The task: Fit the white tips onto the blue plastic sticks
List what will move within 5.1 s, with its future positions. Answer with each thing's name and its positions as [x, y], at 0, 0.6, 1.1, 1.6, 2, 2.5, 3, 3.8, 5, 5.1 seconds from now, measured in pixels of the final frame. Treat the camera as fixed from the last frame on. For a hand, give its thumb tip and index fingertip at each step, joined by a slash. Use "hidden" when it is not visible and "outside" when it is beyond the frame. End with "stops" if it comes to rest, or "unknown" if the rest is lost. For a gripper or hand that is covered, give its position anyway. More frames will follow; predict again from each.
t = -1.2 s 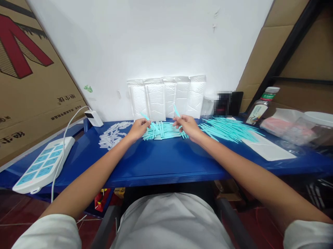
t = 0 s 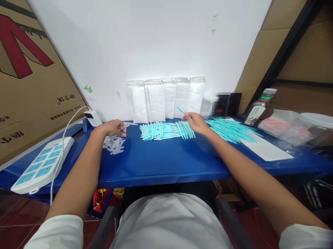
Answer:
blue plastic stick: [183, 112] [177, 119] [173, 124] [172, 125] [167, 130] [162, 127] [147, 125] [150, 129] hidden hidden
small white tip: hidden [139, 131] [152, 128] [154, 128] [158, 130] [158, 124] hidden hidden hidden hidden
left hand: [126, 137]/[124, 134] [140, 135]/[137, 135] [155, 130]/[154, 129] [156, 130]/[155, 129] [158, 131]/[158, 130] [164, 131]/[163, 130] [149, 125]/[144, 131] [152, 129]/[146, 135] [154, 130]/[151, 133] [154, 130]/[151, 132]
right hand: [186, 113]/[183, 120] [180, 119]/[178, 125] [174, 126]/[174, 128] [174, 126]/[174, 129] [170, 130]/[170, 131] [164, 129]/[166, 136] [169, 123]/[171, 127] [168, 124]/[171, 128] stops

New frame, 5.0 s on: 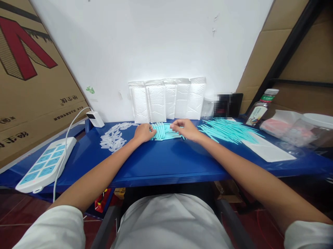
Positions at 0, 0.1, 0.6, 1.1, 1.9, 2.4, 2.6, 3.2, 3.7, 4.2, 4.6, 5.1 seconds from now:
blue plastic stick: hidden hidden hidden hidden hidden hidden hidden [179, 116] [177, 117] [178, 117] [176, 119] [176, 123]
left hand: [155, 131]/[152, 133] [155, 130]/[152, 132] [145, 131]/[142, 130] [124, 144]/[122, 132] [132, 132]/[130, 135] [135, 120]/[133, 124] [140, 112]/[139, 119] [163, 121]/[166, 124] [163, 125]/[166, 128] [162, 124]/[164, 129] [163, 125]/[167, 127] [163, 126]/[162, 136]
right hand: [169, 126]/[172, 129] [170, 126]/[172, 129] [178, 123]/[179, 126] [191, 120]/[192, 121] [199, 122]/[202, 123] [203, 130]/[209, 130] [197, 118]/[204, 120] [182, 111]/[184, 115] [180, 117]/[178, 116] [181, 116]/[179, 115] [177, 120]/[174, 119] [193, 108]/[192, 112]

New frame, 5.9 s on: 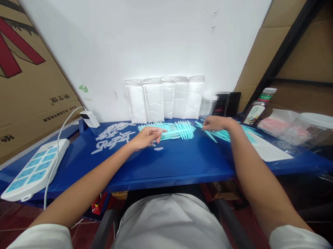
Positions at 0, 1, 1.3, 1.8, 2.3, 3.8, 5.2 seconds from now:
blue plastic stick: hidden [184, 145] [183, 141] [178, 138] hidden hidden hidden
left hand: [164, 133]/[160, 142] [170, 139]/[165, 143] [169, 135]/[165, 140] [167, 134]/[163, 138] [165, 131]/[161, 136] [167, 134]/[163, 138] [166, 134]/[163, 138]
right hand: [203, 131]/[208, 131] [169, 139]/[163, 133] [170, 136]/[170, 133] [172, 134]/[169, 130] [180, 128]/[179, 127] [177, 131]/[178, 134] [176, 126]/[176, 126]

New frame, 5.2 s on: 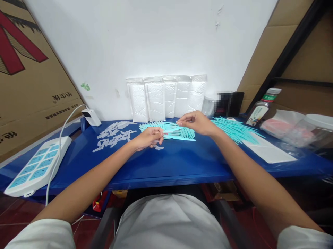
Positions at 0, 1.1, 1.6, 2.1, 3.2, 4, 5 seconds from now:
blue plastic stick: [173, 125] [168, 114] [165, 115] [164, 112] [158, 110] stops
blue plastic stick: hidden hidden hidden [203, 105] [165, 119] stops
left hand: [167, 132]/[165, 136] [160, 123]/[156, 128] [160, 122]/[156, 127] [158, 121]/[157, 124] [154, 119]/[153, 122] stops

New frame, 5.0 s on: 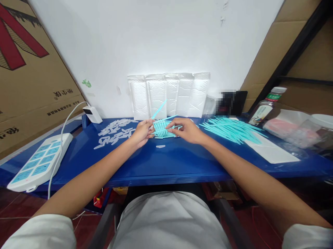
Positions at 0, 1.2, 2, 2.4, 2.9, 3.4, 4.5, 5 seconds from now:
blue plastic stick: [159, 110] [170, 113] [159, 109] [170, 113] [172, 115] [167, 115] hidden hidden
blue plastic stick: [166, 120] [169, 121] [163, 114] [167, 117] [167, 118] [167, 114] stops
left hand: [156, 118]/[155, 122] [162, 120]/[158, 125] [153, 116]/[149, 121] [161, 121]/[158, 126] [161, 122]/[158, 127] [160, 120]/[157, 126] [158, 119]/[154, 124] [158, 119]/[154, 123]
right hand: [168, 131]/[167, 130] [177, 119]/[178, 121] [176, 118]/[179, 123] [160, 139]/[158, 135] [160, 134]/[159, 132] [163, 132]/[158, 134] [192, 109]/[193, 112] [211, 130]/[215, 129]

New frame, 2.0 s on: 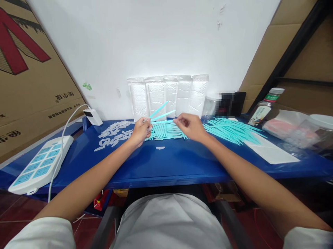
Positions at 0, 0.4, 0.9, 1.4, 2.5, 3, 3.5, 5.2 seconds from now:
blue plastic stick: [158, 111] [170, 114] [171, 116] [166, 116] hidden hidden hidden hidden
blue plastic stick: hidden hidden hidden hidden hidden hidden [196, 112] [167, 125]
left hand: [152, 117]/[149, 122] [160, 122]/[158, 127] [161, 123]/[158, 128] [160, 121]/[157, 127] [157, 121]/[154, 125] stops
right hand: [175, 119]/[178, 124] [159, 140]/[158, 136] [159, 135]/[158, 133] [162, 133]/[158, 134] [191, 110]/[192, 112] [211, 130]/[215, 129] [198, 111]/[198, 115] [169, 130]/[164, 131]

